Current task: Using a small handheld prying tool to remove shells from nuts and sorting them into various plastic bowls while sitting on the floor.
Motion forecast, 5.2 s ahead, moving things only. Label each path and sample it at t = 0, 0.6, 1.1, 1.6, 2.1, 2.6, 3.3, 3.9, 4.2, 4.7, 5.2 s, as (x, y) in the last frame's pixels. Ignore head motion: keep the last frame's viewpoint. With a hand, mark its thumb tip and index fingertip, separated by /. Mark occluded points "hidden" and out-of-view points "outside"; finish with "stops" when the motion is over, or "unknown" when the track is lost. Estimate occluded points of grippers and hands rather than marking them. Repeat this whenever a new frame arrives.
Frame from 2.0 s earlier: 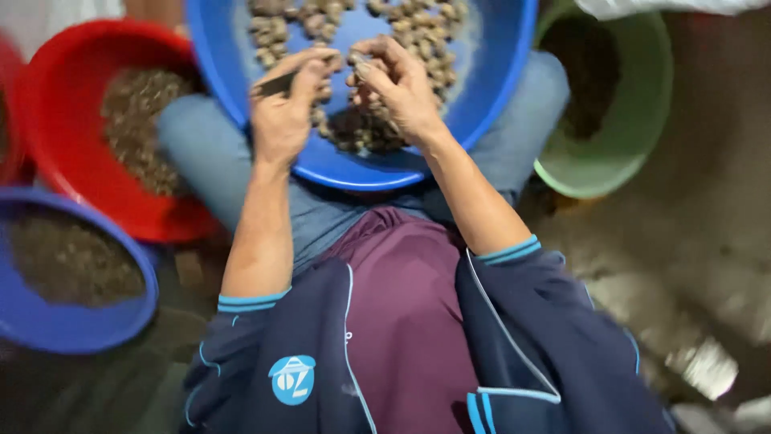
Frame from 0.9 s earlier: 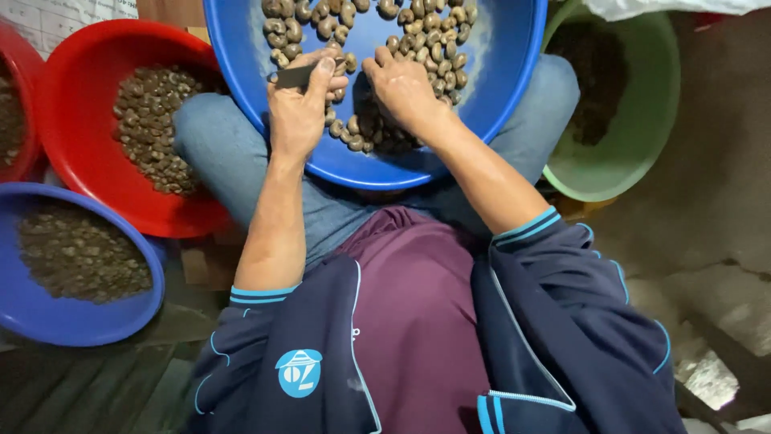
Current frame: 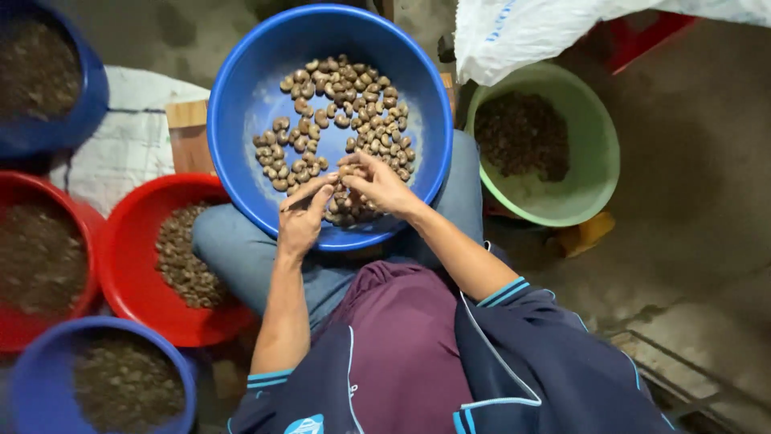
small dark metal prying tool: (304, 201) (305, 193) (298, 193) (287, 191) (288, 189) (282, 192) (269, 201) (274, 199) (276, 197) (277, 198) (281, 194)
left hand: (331, 186)/(335, 177) (324, 177)/(330, 171) (318, 174)/(324, 167) (309, 175)/(311, 163) (309, 173)/(314, 162) (306, 175)/(309, 164) (285, 181)/(284, 167) (292, 179)/(290, 167) (293, 177)/(292, 165) (296, 178)/(295, 165) (303, 178)/(305, 166)
right hand: (347, 179)/(341, 162) (362, 208)/(360, 198) (343, 164)/(334, 162) (331, 168)/(329, 163) (329, 177)/(330, 160) (353, 162)/(351, 143) (352, 144)/(346, 129) (334, 180)/(325, 167) (332, 181)/(323, 167) (321, 179)/(319, 167) (316, 177)/(311, 162)

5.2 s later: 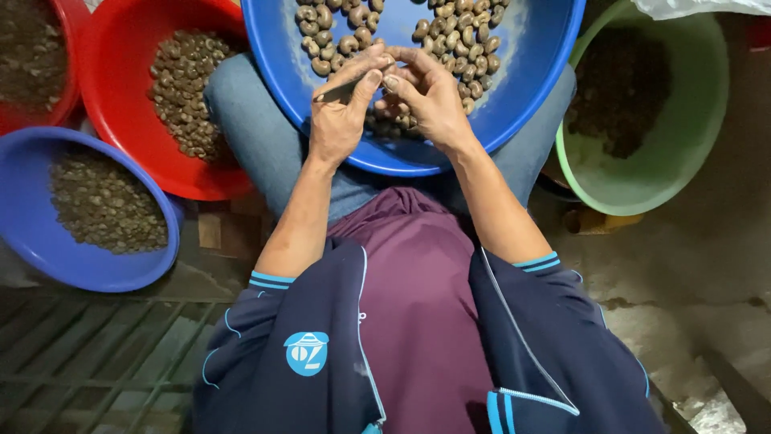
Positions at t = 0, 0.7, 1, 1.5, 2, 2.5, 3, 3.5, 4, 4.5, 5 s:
brown cashew nut: hidden hidden hidden hidden hidden hidden hidden hidden (410, 68) (394, 63) (391, 68)
right hand: (388, 81)/(385, 56) (388, 88)/(392, 57) (389, 91)/(392, 56) (384, 95)/(396, 54) (388, 93)/(400, 62) (641, 55)/(683, 45) (433, 65)/(419, 43) (434, 73)/(427, 43) (413, 74)/(413, 43) (395, 77)/(397, 48) (385, 83)/(395, 56)

